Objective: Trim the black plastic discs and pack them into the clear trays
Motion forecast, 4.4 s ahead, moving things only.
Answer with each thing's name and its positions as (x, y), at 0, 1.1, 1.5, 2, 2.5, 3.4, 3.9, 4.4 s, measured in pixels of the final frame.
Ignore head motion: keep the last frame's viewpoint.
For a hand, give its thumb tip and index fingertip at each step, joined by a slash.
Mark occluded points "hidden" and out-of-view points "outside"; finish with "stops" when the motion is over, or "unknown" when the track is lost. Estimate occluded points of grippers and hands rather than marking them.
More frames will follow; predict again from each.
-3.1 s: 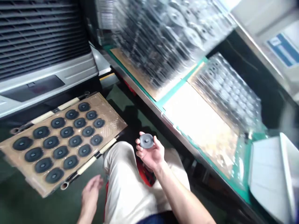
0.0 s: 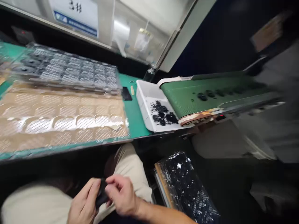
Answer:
black plastic disc: (101, 192) (100, 197) (94, 207) (99, 209) (99, 208) outside (97, 201) (78, 216)
left hand: (106, 179)/(108, 190) (107, 210)/(96, 186) (100, 221)/(89, 194) (105, 223)/(94, 195) (105, 221)/(94, 194) outside (102, 204)/(97, 183) (65, 221)/(70, 208)
right hand: (108, 184)/(105, 185) (100, 194)/(96, 186) (104, 180)/(113, 176) (101, 194)/(104, 201) (104, 190)/(101, 189) outside (101, 192)/(105, 206) unknown

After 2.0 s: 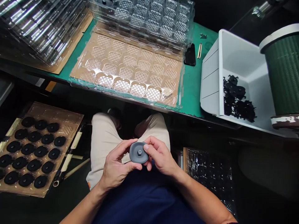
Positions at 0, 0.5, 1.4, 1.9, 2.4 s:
black plastic disc: (139, 152) (139, 151) (146, 183) (136, 145) (122, 146)
left hand: (142, 165)/(136, 141) (143, 164)/(136, 140) (138, 205)/(136, 164) (140, 150)/(137, 132) (115, 144)/(117, 138)
right hand: (143, 144)/(142, 149) (146, 142)/(142, 139) (156, 184)/(154, 190) (141, 141)/(141, 152) unknown

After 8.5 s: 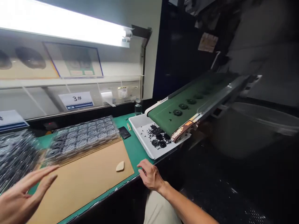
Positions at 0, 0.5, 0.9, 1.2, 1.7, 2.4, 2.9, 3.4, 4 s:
black plastic disc: (178, 113) (178, 113) (177, 113) (170, 134) (115, 223) (114, 221) outside outside outside
right hand: (141, 169)/(137, 168) (190, 116)/(186, 117) (178, 112)/(176, 113) (168, 134)/(167, 130) (122, 216)/(111, 215) (114, 214)/(121, 223) (117, 213)/outside (118, 206)/outside (118, 207)/outside

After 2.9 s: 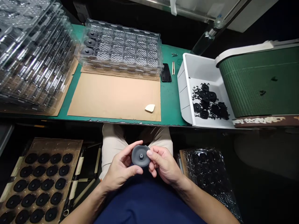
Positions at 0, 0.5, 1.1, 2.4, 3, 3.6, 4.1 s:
black plastic disc: (141, 156) (141, 159) (142, 160) (141, 163) (142, 161) (139, 163) (138, 162)
left hand: (144, 171)/(142, 143) (145, 177)/(139, 147) (144, 179)/(141, 146) (143, 182)/(140, 148) (147, 169)/(140, 152) (139, 181)/(138, 151) (133, 171)/(138, 144)
right hand: (147, 150)/(150, 161) (151, 147)/(147, 161) (151, 148)/(149, 164) (150, 151)/(149, 167) (138, 168)/(138, 161) (147, 156)/(142, 173) (143, 162)/(140, 180)

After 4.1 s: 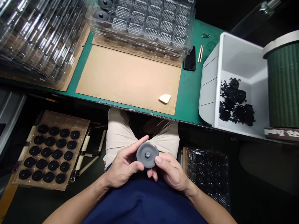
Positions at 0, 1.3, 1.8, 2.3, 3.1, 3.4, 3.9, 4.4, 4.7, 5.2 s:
black plastic disc: hidden hidden outside (194, 141) (141, 157) (142, 158) (149, 148) (146, 153) (144, 151) (143, 147)
cream wedge-shaped sponge: (164, 98) (164, 98) (164, 98) (164, 98) (163, 98) (164, 99) (148, 151) (148, 150) (149, 142) (148, 148)
right hand: (155, 157)/(148, 174) outside outside (203, 123)/(200, 124) (159, 107)/(156, 103) (168, 97)/(162, 99) (156, 154)/(148, 150) (158, 153)/(154, 158) (155, 151)/(150, 153) (155, 151)/(152, 156)

